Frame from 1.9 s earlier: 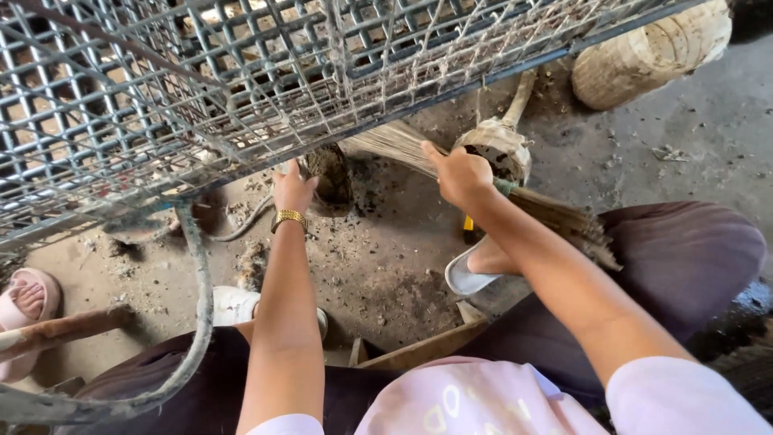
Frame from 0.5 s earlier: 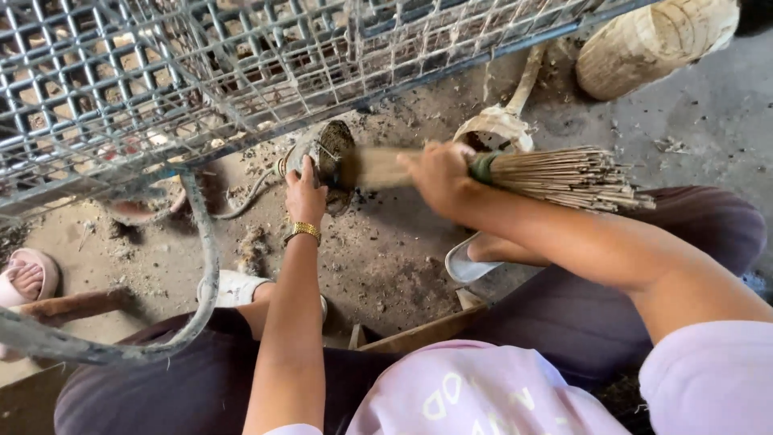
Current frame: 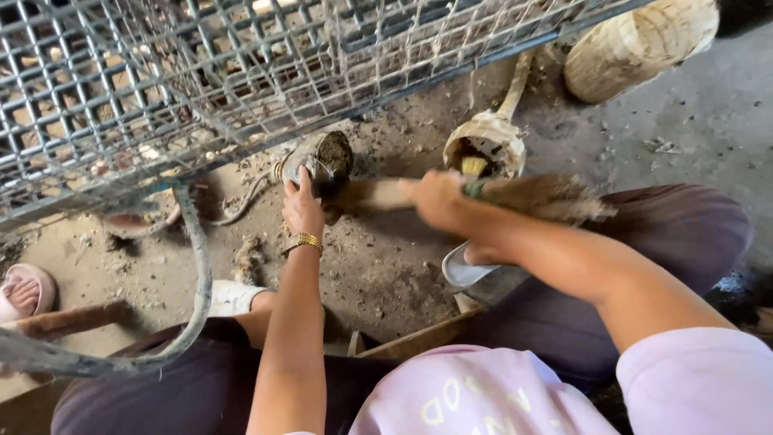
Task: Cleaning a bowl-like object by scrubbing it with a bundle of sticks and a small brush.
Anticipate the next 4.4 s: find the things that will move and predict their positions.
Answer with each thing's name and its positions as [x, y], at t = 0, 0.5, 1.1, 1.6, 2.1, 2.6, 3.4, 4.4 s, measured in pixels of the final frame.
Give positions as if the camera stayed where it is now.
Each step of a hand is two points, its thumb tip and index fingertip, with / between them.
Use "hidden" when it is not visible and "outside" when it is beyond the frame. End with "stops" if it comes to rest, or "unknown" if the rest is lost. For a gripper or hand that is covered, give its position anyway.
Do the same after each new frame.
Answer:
bundle of sticks tied with a green band: [471, 193] [478, 169] [467, 201] [474, 192] [474, 200] [514, 207] [484, 224] [472, 196]
dirty grey metal bowl with cord: [319, 166] [319, 170] [319, 167] [317, 176] [320, 176] [332, 184] [334, 201] [323, 188]
left hand: [319, 200]/[301, 168] [321, 200]/[301, 168] [322, 197]/[301, 168] [321, 192]/[300, 163] [321, 191]/[298, 163] [315, 199]/[307, 213] [316, 186]/[303, 186] [318, 216]/[293, 198]
right hand: [417, 197]/[431, 206] [434, 174]/[421, 158] [429, 210]/[422, 204] [438, 192]/[425, 186] [434, 202]/[411, 173] [473, 213]/[443, 192] [454, 232]/[417, 210] [441, 196]/[403, 171]

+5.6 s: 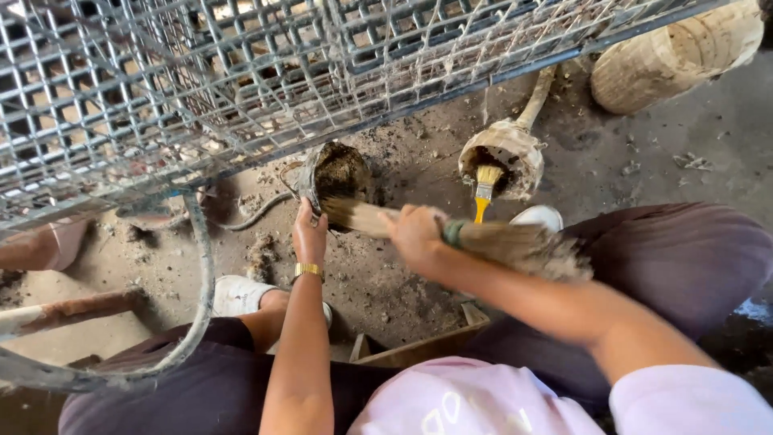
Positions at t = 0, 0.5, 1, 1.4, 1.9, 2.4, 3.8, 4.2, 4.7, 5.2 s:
bundle of sticks tied with a green band: [453, 232] [469, 204] [460, 198] [456, 213] [468, 198] [455, 224] [490, 226] [494, 215] [494, 213] [494, 203]
dirty grey metal bowl with cord: [335, 184] [335, 182] [332, 178] [333, 179] [333, 190] [335, 194] [341, 180] [343, 177] [336, 180] [312, 177]
left hand: [324, 214]/[303, 194] [325, 208]/[303, 190] [325, 204]/[302, 188] [323, 210]/[302, 192] [323, 224]/[302, 205] [317, 236]/[299, 217] [305, 188]/[297, 177] [293, 197]/[288, 194] [299, 179]/[290, 173] [257, 171]/[263, 171]
right hand: [415, 239]/[391, 218] [428, 211]/[409, 195] [413, 194]/[421, 194] [412, 223]/[420, 230] [414, 190]/[423, 211] [404, 218]/[413, 221] [455, 223]/[427, 200] [458, 222]/[435, 195] [454, 219]/[432, 190] [443, 215]/[432, 182]

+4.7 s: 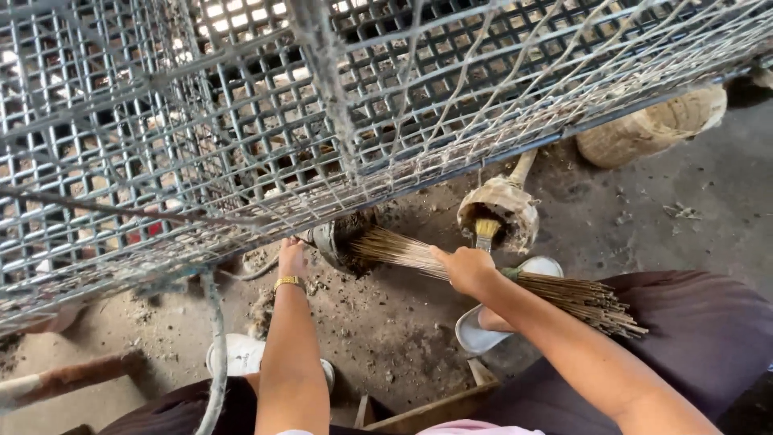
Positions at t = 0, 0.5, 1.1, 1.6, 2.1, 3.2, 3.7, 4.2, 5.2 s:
bundle of sticks tied with a green band: [493, 273] [492, 266] [529, 254] [513, 262] [492, 286] [472, 278] [462, 284] [456, 278] [472, 282]
dirty grey metal bowl with cord: [338, 239] [316, 241] [306, 250] [327, 252] [331, 245] [316, 252] [317, 255] [314, 253] [335, 261]
left hand: [303, 239]/[294, 233] [263, 236]/[269, 235] [263, 253]/[259, 252] [285, 256]/[260, 250] [334, 255]/[301, 248] [283, 259]/[274, 248] [277, 265]/[272, 253] [275, 267]/[269, 254] [301, 268]/[297, 250]
right hand: [454, 280]/[432, 251] [443, 279]/[431, 245] [456, 244]/[449, 196] [455, 261]/[444, 220] [437, 297]/[415, 260] [419, 284]/[399, 252] [411, 293]/[386, 261] [412, 286]/[388, 251] [408, 279]/[386, 258]

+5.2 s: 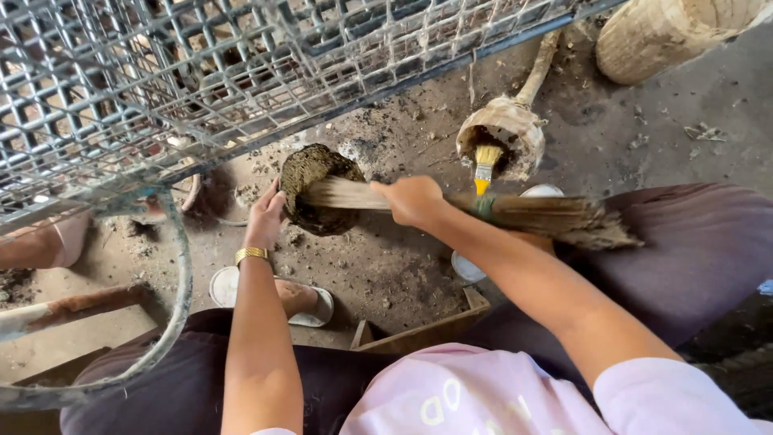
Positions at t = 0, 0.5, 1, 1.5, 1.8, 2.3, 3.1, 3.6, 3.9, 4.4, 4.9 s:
bundle of sticks tied with a green band: [465, 208] [466, 157] [461, 187] [494, 196] [504, 213] [508, 211] [556, 175] [539, 182] [540, 185] [544, 184] [543, 179]
dirty grey metal bowl with cord: [321, 190] [323, 191] [314, 189] [343, 201] [344, 200] [342, 197] [349, 179] [358, 193] [355, 193] [283, 152] hidden
left hand: [284, 195]/[279, 177] [278, 197]/[276, 181] [275, 199]/[273, 183] [280, 212]/[294, 224] [298, 208]/[308, 216] [299, 193]/[294, 198] [331, 160]/[329, 162] [358, 202]/[338, 203] [367, 196]/[340, 189] [311, 174]/[280, 169] [330, 154]/[313, 164]
right hand: [398, 206]/[374, 185] [392, 164]/[354, 159] [397, 195]/[360, 182] [429, 196]/[406, 184] [436, 210]/[413, 196] [438, 226]/[411, 195] [470, 173]/[454, 131] [462, 186]/[453, 146] [460, 189]/[457, 145] [461, 185]/[460, 143] [460, 179]/[459, 143]

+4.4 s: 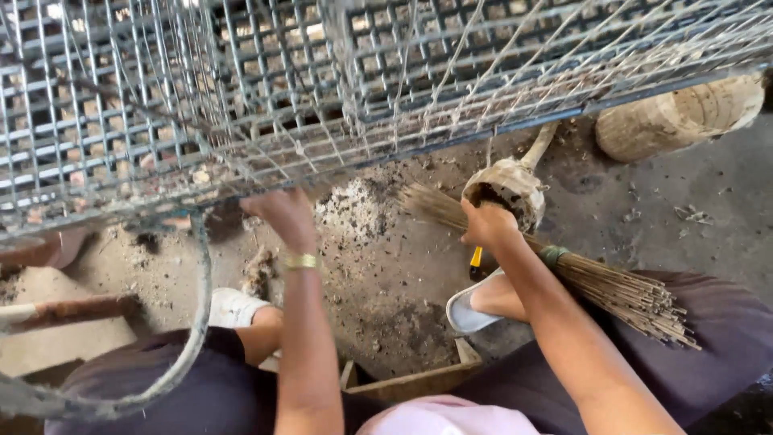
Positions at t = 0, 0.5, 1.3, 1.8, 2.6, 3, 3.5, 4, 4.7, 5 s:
bundle of sticks tied with a green band: [537, 250] [537, 245] [539, 251] [537, 246] [545, 252] [539, 259] [534, 256] [508, 252] [471, 245] [446, 267]
dirty grey metal bowl with cord: [296, 187] hidden hidden hidden [284, 197] [276, 209] [269, 218] [261, 224] [258, 208] [260, 207]
left hand: [319, 212]/[291, 204] [339, 194]/[321, 201] [336, 186]/[321, 204] [338, 209]/[321, 228] [212, 182]/[220, 189] [203, 204]/[218, 227] [191, 215]/[216, 222] [182, 219]/[202, 214] [174, 222]/[206, 232] [170, 215]/[205, 226]
right hand: [460, 241]/[462, 202] [460, 235]/[461, 202] [465, 239]/[463, 206] [463, 237]/[463, 202] [486, 262]/[493, 211] [497, 271]/[493, 221] [492, 254]/[486, 210] [465, 259]/[455, 213] [440, 245]/[438, 210] [413, 276]/[410, 244]

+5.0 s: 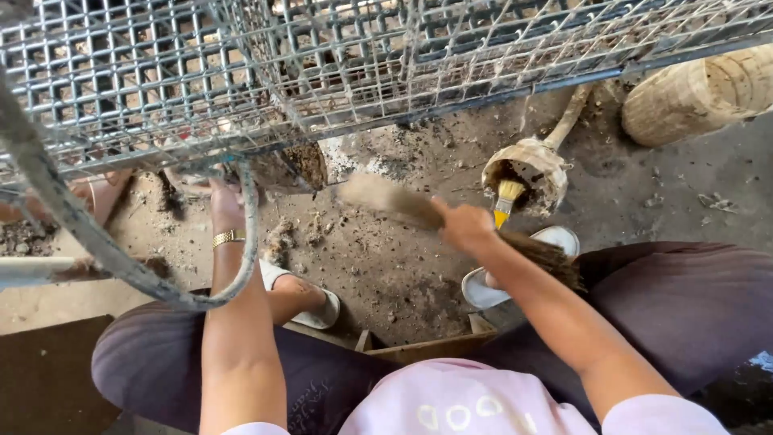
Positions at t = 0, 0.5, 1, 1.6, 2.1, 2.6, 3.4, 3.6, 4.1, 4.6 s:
bundle of sticks tied with a green band: [471, 227] [478, 198] [495, 234] [536, 193] [527, 199] [461, 176] [417, 193] [387, 185] [400, 182] [411, 203]
dirty grey metal bowl with cord: [290, 167] [287, 166] [289, 167] [287, 167] [287, 167] [280, 166] [279, 163] [274, 166] [284, 161] [282, 160]
left hand: [207, 168]/[238, 183] [238, 185]/[237, 179] [205, 171]/[219, 175] [209, 164]/[222, 173] [207, 169]/[224, 176] [192, 172]/[216, 178] [194, 172]/[185, 189] [189, 177]/[187, 188] [195, 162]/[218, 177] [176, 168]/[206, 183]
right hand: [439, 234]/[436, 205] [452, 204]/[451, 170] [463, 247]/[446, 212] [505, 199]/[493, 165] [485, 212]/[466, 173] [434, 197]/[405, 186] [383, 224]/[363, 211] [376, 201]/[365, 193] [373, 192]/[356, 167] [388, 215]/[381, 183]

